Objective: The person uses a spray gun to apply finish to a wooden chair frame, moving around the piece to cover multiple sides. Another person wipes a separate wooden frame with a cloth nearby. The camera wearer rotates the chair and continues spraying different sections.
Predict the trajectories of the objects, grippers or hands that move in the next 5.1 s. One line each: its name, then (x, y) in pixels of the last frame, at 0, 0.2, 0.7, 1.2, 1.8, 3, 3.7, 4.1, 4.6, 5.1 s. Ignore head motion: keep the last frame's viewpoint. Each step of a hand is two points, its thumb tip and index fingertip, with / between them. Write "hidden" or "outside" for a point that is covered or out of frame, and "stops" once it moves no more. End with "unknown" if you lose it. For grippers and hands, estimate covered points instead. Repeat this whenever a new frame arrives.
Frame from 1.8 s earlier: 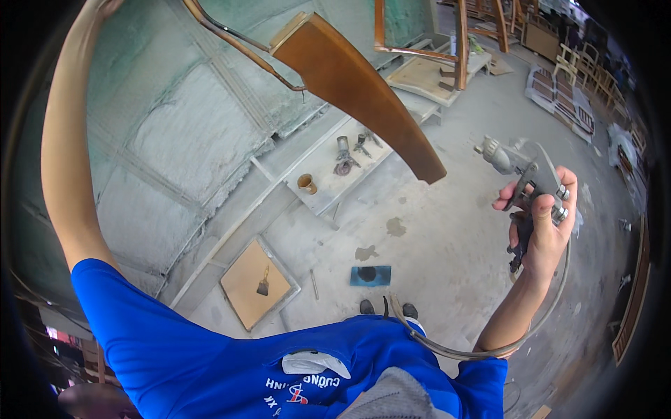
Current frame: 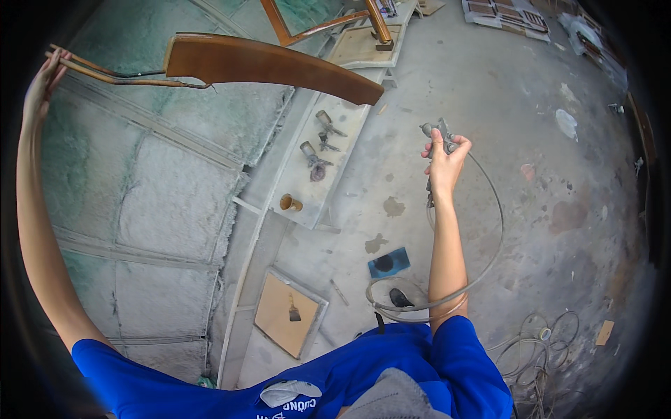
gray metal spray gun with hose: (439, 139) (431, 146) (253, 170) (386, 148) (280, 128) (393, 284) (459, 270) (486, 279) (492, 276) (454, 241)
brown wooden chair frame: (275, 65) (276, 61) (279, 45) (260, 60) (254, 64) (290, 77) outside hidden hidden (324, 43)
two-pronged metal hanger hook: (115, 75) (117, 74) (108, 66) (102, 87) (89, 88) (121, 102) outside hidden hidden (139, 68)
right hand: (434, 129)/(450, 138) (424, 146)/(445, 150) (241, 242)/(310, 183) (377, 157)/(398, 161) (255, 161)/(298, 144) (386, 298)/(395, 273) (451, 281)/(460, 258) (479, 288)/(486, 257) (485, 283)/(492, 251) (445, 252)/(449, 225)

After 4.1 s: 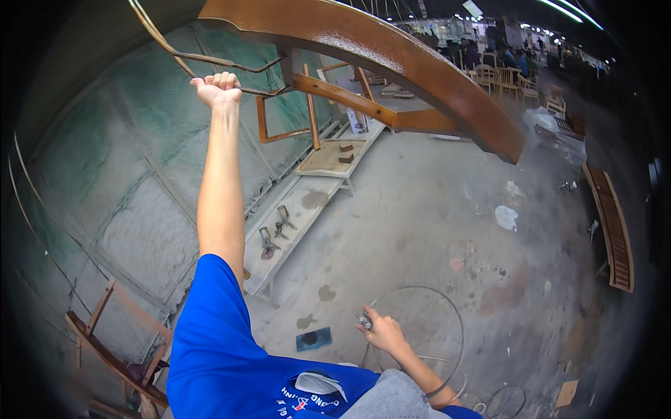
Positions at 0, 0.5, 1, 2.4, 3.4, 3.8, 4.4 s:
gray metal spray gun with hose: (365, 321) (369, 318) (342, 293) (240, 200) (268, 149) (249, 189) (233, 180)
brown wooden chair frame: (377, 73) (364, 82) (292, 159) (247, 172) (254, 164) (249, 165) (243, 168)
two-pronged metal hanger hook: (199, 65) (199, 68) (185, 133) (184, 147) (197, 117) (202, 117) (210, 117)
left hand: (187, 85)/(209, 89) (182, 89)/(205, 95) (148, 135)/(164, 145) (126, 143)/(149, 141) (158, 88)/(181, 89) unknown
right hand: (358, 326)/(365, 305) (362, 322)/(370, 300) (333, 299)/(340, 283) (247, 224)/(228, 212) (261, 154)/(273, 145) (245, 195)/(256, 184) (239, 210)/(233, 188)

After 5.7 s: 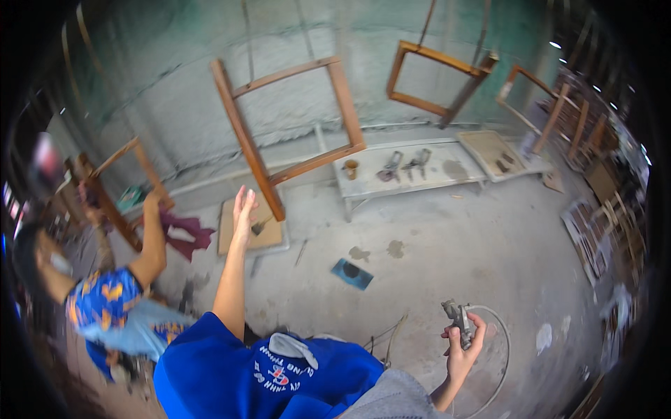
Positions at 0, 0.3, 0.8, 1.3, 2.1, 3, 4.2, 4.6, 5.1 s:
gray metal spray gun with hose: (459, 322) (424, 353) (420, 385) (445, 364) (424, 385) outside (431, 360) (413, 227) (413, 180)
brown wooden chair frame: (285, 128) (285, 128) (285, 128) (294, 121) (315, 241) outside (326, 263) (289, 172) (282, 169)
left hand: (249, 197)/(241, 192) (278, 172)/(256, 166) (286, 164)/(263, 156) (300, 205)/(273, 181) (299, 316)/(298, 294) outside/(291, 398) (317, 331)/(306, 303) (312, 266)/(300, 248) (307, 254)/(295, 239)
right hand: (448, 326)/(469, 314) (416, 354)/(444, 351) (410, 383)/(447, 380) (433, 370)/(468, 356) (411, 393)/(443, 376) outside (417, 379)/(450, 364) (401, 243)/(429, 228) (401, 185)/(425, 173)

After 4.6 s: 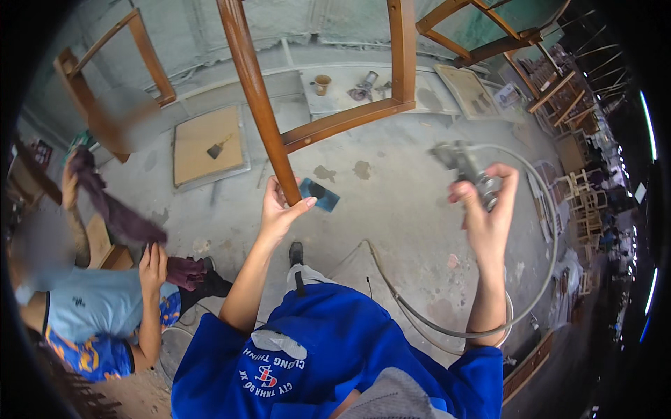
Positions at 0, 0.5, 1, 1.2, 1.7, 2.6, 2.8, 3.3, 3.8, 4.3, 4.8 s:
gray metal spray gun with hose: (468, 172) (459, 116) (350, 36) (333, 52) (411, 108) (471, 202) (487, 161) (454, 3) outside outside outside
brown wooden chair frame: (315, 79) (307, 86) (311, 92) (305, 96) (297, 83) (317, 177) (309, 132) (305, 50) (304, 40) (308, 38) (303, 40)
left hand: (313, 202)/(292, 178) (302, 186)/(283, 167) (305, 189)/(286, 168) (305, 190)/(286, 169) (306, 220)/(283, 193) (325, 332)/(293, 292) (318, 301)/(288, 263) (298, 173)/(279, 155) (286, 143)/(271, 126) stops
right hand: (454, 188)/(483, 176) (442, 118)/(472, 112) (325, 38)/(357, 23) (299, 31)/(352, 25) (401, 121)/(434, 103) (453, 231)/(482, 206) (468, 159)/(496, 159) outside outside unknown

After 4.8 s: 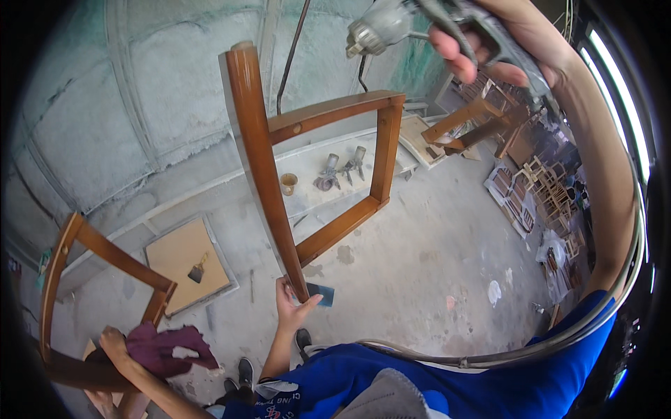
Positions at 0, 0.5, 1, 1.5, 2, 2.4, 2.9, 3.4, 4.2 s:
gray metal spray gun with hose: (440, 26) (467, 284) (533, 252) (571, 182) (519, 160) (531, 143) (451, 175) (439, 194) (442, 174)
brown wooden chair frame: (309, 173) (359, 245) (439, 266) (481, 238) (427, 193) (390, 159) (394, 147) (414, 162) (400, 175)
left hand: (321, 297)/(295, 281) (369, 357)/(334, 342) (413, 367)/(381, 352) (374, 347)/(350, 324) (312, 321)/(299, 293) (280, 288)/(277, 262) (302, 277)/(297, 253) (326, 303)/(316, 276) (317, 302)/(310, 276)
right hand: outside/(437, 40) (478, 295)/(486, 264) (531, 272)/(542, 239) (557, 202)/(575, 178) (514, 183)/(526, 152) (520, 168)/(539, 126) (459, 196)/(456, 159) (444, 211)/(444, 171) (428, 189)/(438, 147)

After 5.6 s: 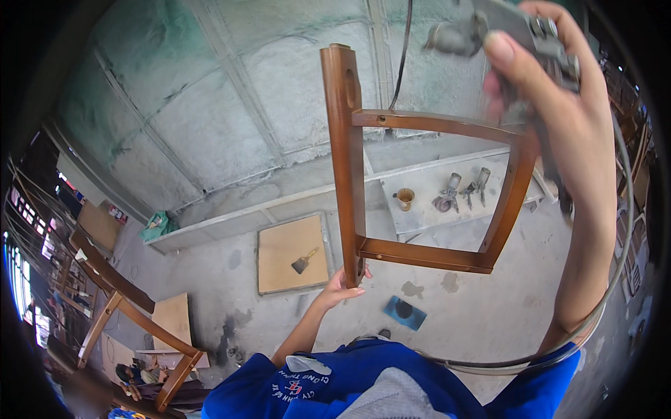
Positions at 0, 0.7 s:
gray metal spray gun with hose: (508, 42) (456, 366)
brown wooden chair frame: (419, 183) (439, 212)
left hand: (363, 293)/(365, 268) (328, 311)/(307, 271)
right hand: (489, 48)/(502, 7) (457, 383)/(460, 361)

